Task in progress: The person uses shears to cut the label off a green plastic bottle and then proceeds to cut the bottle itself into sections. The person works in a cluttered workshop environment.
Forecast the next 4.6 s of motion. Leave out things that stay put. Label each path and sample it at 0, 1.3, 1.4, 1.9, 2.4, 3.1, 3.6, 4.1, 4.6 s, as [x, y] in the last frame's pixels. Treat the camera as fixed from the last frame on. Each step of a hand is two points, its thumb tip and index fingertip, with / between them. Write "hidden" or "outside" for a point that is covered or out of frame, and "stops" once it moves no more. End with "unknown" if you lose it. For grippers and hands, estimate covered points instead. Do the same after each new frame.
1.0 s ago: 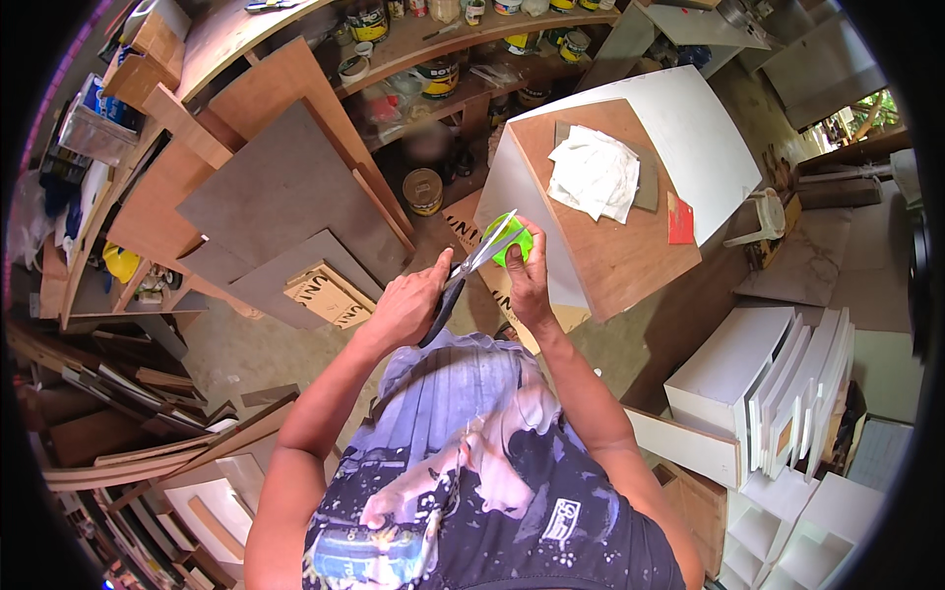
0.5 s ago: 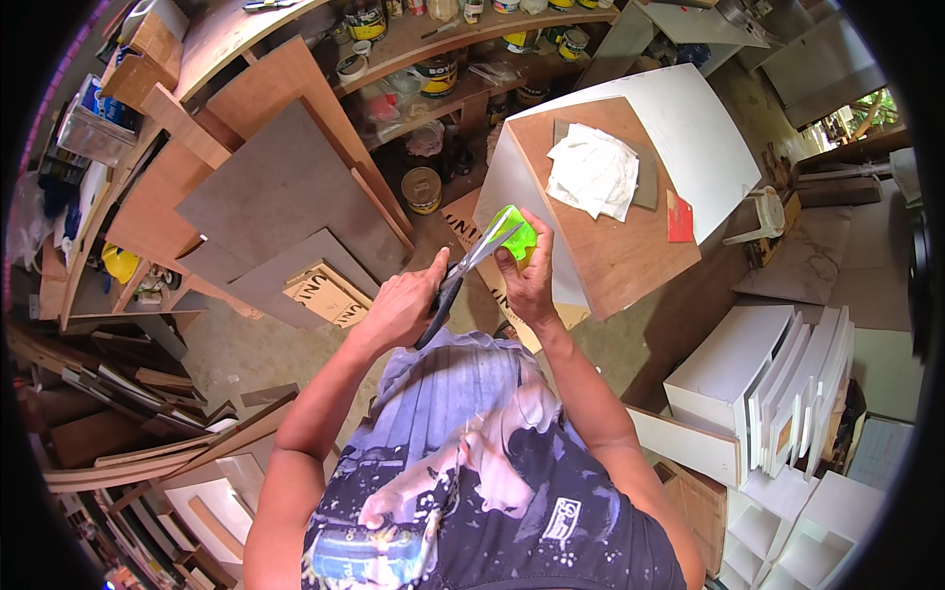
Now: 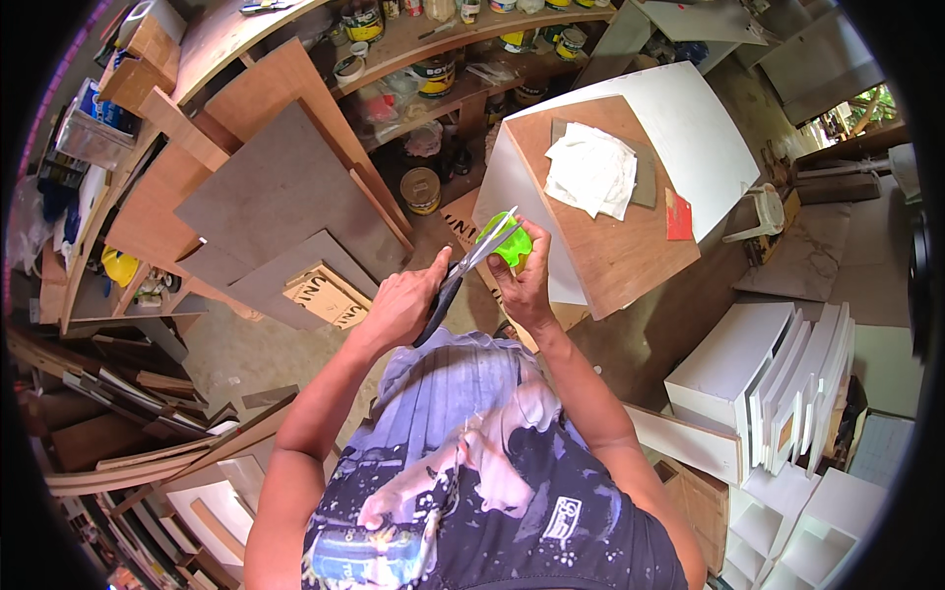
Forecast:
black-handled shears: [462, 267] [460, 265] [476, 258] [484, 259] [480, 259] [477, 267] [472, 261] [468, 267] [467, 269]
green plastic bottle bottom: [506, 239] [533, 230] [541, 234] [544, 233] [538, 234] [537, 233] [528, 236] stops
left hand: [440, 304]/[442, 249] [441, 298]/[458, 235] [446, 296]/[467, 233] [454, 297]/[466, 229] [448, 289]/[463, 232] [446, 301]/[466, 256] [439, 295]/[459, 244] [446, 307]/[458, 254] [445, 304]/[460, 252]
right hand: [489, 257]/[515, 219] [540, 239]/[541, 209] [547, 242]/[547, 213] [554, 242]/[554, 211] [539, 247]/[547, 214] [530, 245]/[544, 215] [512, 252]/[534, 219] [505, 254]/[538, 216] [504, 259]/[539, 215]

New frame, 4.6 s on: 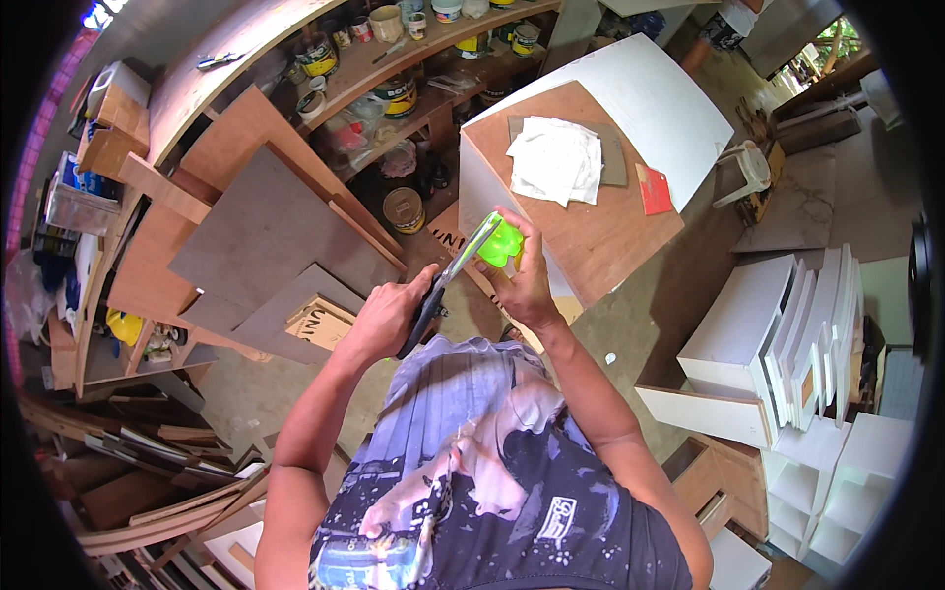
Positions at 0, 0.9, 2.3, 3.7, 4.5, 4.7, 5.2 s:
black-handled shears: [444, 279] [448, 280] [455, 291] [524, 310] [453, 261] [452, 201] [281, 50]
green plastic bottle bottom: [499, 240] [498, 239] [502, 243] [597, 252] [621, 258] [629, 262] [618, 227]
left hand: [429, 316]/[436, 264] [433, 313]/[437, 261] [451, 331]/[443, 319] [545, 337]/[539, 309] [448, 252]/[468, 246] [457, 208]/[472, 203] [297, 49]/[282, 61]
right hand: [476, 263]/[505, 214] [490, 247]/[498, 215] [482, 260]/[508, 218] [580, 271]/[604, 233] [647, 246]/[621, 243] [653, 251]/[624, 248] [644, 219]/[610, 219]

